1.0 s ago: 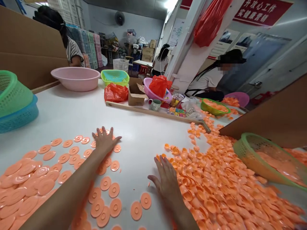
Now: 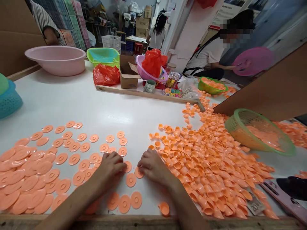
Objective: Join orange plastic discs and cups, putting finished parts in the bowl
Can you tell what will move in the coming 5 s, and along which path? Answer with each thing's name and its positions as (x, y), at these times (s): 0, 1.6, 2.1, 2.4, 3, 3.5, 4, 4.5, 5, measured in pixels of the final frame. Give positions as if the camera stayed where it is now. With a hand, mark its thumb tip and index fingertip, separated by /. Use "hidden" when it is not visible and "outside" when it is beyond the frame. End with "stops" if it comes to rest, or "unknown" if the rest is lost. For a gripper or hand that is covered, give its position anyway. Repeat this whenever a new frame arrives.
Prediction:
pink bowl with cartoon print: (253, 61) (253, 61) (201, 92) (167, 93) (133, 107) stops
small orange cup: hidden hidden hidden hidden (153, 147) (151, 151) (136, 163) (137, 160) (135, 163)
left hand: (122, 167)/(124, 171) (130, 169)/(134, 170) unknown
right hand: (144, 165)/(141, 168) (168, 132)/(167, 125) (196, 106)/(197, 109) (180, 119)/(181, 119) (159, 138)/(156, 135) (154, 149)/(151, 152) (141, 163)/(138, 165) (140, 162)/(138, 165) (140, 167)/(136, 167)

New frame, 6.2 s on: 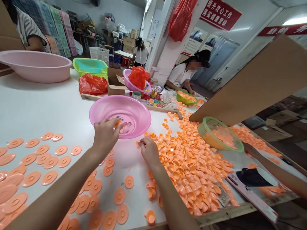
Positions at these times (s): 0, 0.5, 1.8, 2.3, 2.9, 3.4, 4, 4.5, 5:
orange plastic disc: (118, 123) (112, 120) stops
small orange cup: (118, 123) (113, 118) stops
orange plastic disc: (129, 182) (128, 182) (127, 165) (116, 118) stops
small orange cup: (139, 144) (133, 181) (128, 164) (116, 116) stops
orange plastic disc: hidden (119, 195) (119, 195) (119, 196) (125, 189) (126, 183) (116, 119) stops
small orange cup: hidden hidden hidden (138, 176) (128, 188) (127, 183) (117, 118) stops
small orange cup: hidden hidden hidden hidden hidden hidden hidden (135, 188) (128, 187)
left hand: (122, 125)/(122, 123) (122, 178)/(125, 180) (125, 161)/(126, 165) (116, 189)/(121, 190) (121, 188)/(123, 192) (125, 184)/(122, 189) (121, 126)/(120, 123) (123, 193)/(126, 191) (123, 190)/(124, 193)
right hand: (140, 143)/(138, 144) (137, 177)/(135, 179) (143, 161)/(138, 161) (139, 172)/(139, 175) (132, 184)/(130, 188) (130, 184)/(129, 188) (144, 160)/(142, 159) (138, 186)/(133, 182) (131, 186)/(130, 191)

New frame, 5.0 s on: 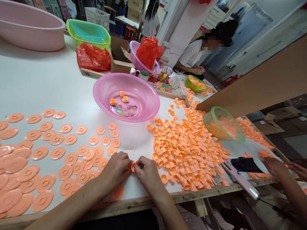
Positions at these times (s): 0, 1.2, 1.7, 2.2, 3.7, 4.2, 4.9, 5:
orange plastic disc: (132, 167) (121, 106) hidden hidden hidden hidden hidden hidden
small orange cup: (134, 166) (122, 105) hidden hidden hidden hidden hidden hidden
small orange cup: hidden (147, 128) (142, 141) (133, 153) hidden hidden hidden hidden
small orange cup: hidden hidden hidden hidden (144, 129) (140, 141) (129, 142) (129, 143)
left hand: (129, 168)/(130, 170) (122, 111)/(122, 114) (127, 158)/(130, 158) (129, 157)/(130, 159) (109, 121)/(112, 122) (126, 148)/(131, 146) (125, 140)/(127, 143) (125, 141)/(126, 143)
right hand: (137, 165)/(136, 169) (151, 126)/(147, 126) (147, 141)/(144, 142) (137, 154)/(135, 156) (149, 128)/(145, 125) (142, 138)/(140, 137) (133, 141)/(131, 142) (132, 141)/(130, 142)

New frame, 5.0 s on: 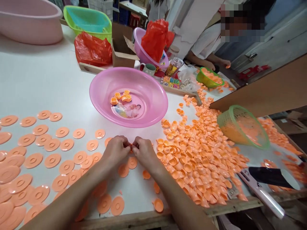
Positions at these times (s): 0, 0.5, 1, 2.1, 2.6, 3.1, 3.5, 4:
orange plastic disc: (131, 148) (134, 149) (118, 113) stops
small orange cup: (132, 147) (135, 148) (122, 104) hidden hidden hidden hidden hidden
orange plastic disc: (132, 162) (132, 162) (132, 162) (131, 159) (131, 107) (120, 104) stops
small orange cup: (147, 174) (147, 174) (136, 165) (132, 157) (132, 106) (121, 102) stops
small orange cup: hidden (150, 144) (150, 144) (150, 144) (149, 146) (126, 174) (127, 169) (125, 168)
left hand: (127, 146)/(128, 150) (130, 149)/(132, 153) (124, 153)/(128, 155) (128, 159)/(125, 164) (127, 111)/(127, 111) (119, 172)/(120, 176) (120, 171)/(120, 174) (121, 169)/(120, 177)
right hand: (136, 147)/(133, 148) (148, 157)/(143, 153) (139, 161)/(138, 164) (135, 160)/(133, 164) (151, 146)/(145, 144) (131, 172)/(130, 177) (130, 172)/(130, 176) (130, 171)/(127, 175)

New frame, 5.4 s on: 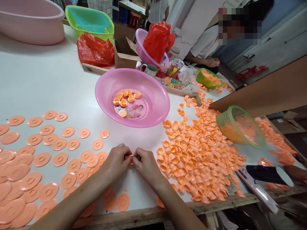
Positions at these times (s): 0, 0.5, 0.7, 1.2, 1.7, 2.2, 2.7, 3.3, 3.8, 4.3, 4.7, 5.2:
orange plastic disc: (131, 160) (130, 161) (132, 159) (131, 159) (122, 98) (128, 107) (132, 114) stops
small orange cup: (132, 156) (131, 158) (132, 156) (132, 157) (122, 97) (128, 107) (132, 114) stops
orange plastic disc: hidden hidden hidden hidden hidden (127, 154) (132, 160) (131, 163) (129, 165) (123, 169) (122, 170) (119, 170)
small orange cup: hidden hidden hidden hidden (162, 152) (143, 154) (138, 157) (131, 160) (129, 161) (124, 165) (122, 167) (122, 170)
left hand: (128, 157)/(131, 161) (127, 156)/(128, 160) (124, 158)/(126, 162) (128, 158)/(127, 162) (118, 101)/(120, 102) (123, 151)/(126, 153) (130, 162)/(133, 159) (129, 156)/(127, 163) (127, 162)/(126, 166) (122, 164)/(121, 168) (120, 166)/(122, 169) (114, 166)/(122, 167)
right hand: (136, 158)/(135, 162) (137, 156)/(134, 158) (155, 148)/(151, 144) (132, 159)/(130, 161) (165, 150)/(161, 150) (146, 151)/(145, 153) (138, 154)/(138, 157) (136, 160)/(134, 164) (133, 161)/(131, 165) (128, 166)/(127, 170) (128, 166)/(126, 172) (125, 168)/(126, 171)

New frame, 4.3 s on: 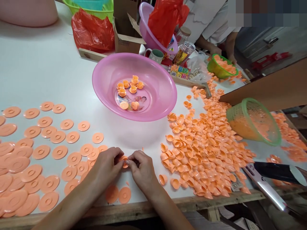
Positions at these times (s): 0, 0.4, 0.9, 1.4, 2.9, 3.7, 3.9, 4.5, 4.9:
orange plastic disc: (125, 164) (123, 164) (121, 164) (119, 169) (131, 182) hidden hidden hidden hidden
small orange cup: (125, 160) (124, 161) (124, 164) (122, 168) (131, 184) hidden hidden hidden hidden
orange plastic disc: hidden hidden hidden hidden (94, 142) (101, 138) (133, 160) (132, 163) (134, 157)
small orange cup: hidden hidden hidden hidden hidden (166, 146) (149, 157) (134, 161) (135, 155)
left hand: (123, 159)/(122, 162) (121, 160)/(123, 163) (115, 160)/(123, 161) (113, 163)/(114, 169) (127, 186)/(132, 175) (101, 142)/(105, 143) (127, 157)/(131, 160) (129, 162)/(132, 166) (131, 159)/(130, 165)
right hand: (130, 161)/(128, 164) (129, 161)/(128, 167) (127, 163)/(127, 165) (128, 166)/(126, 166) (134, 185)/(129, 180) (169, 146)/(166, 150) (154, 154)/(153, 157) (139, 161)/(138, 164) (137, 159)/(134, 162)

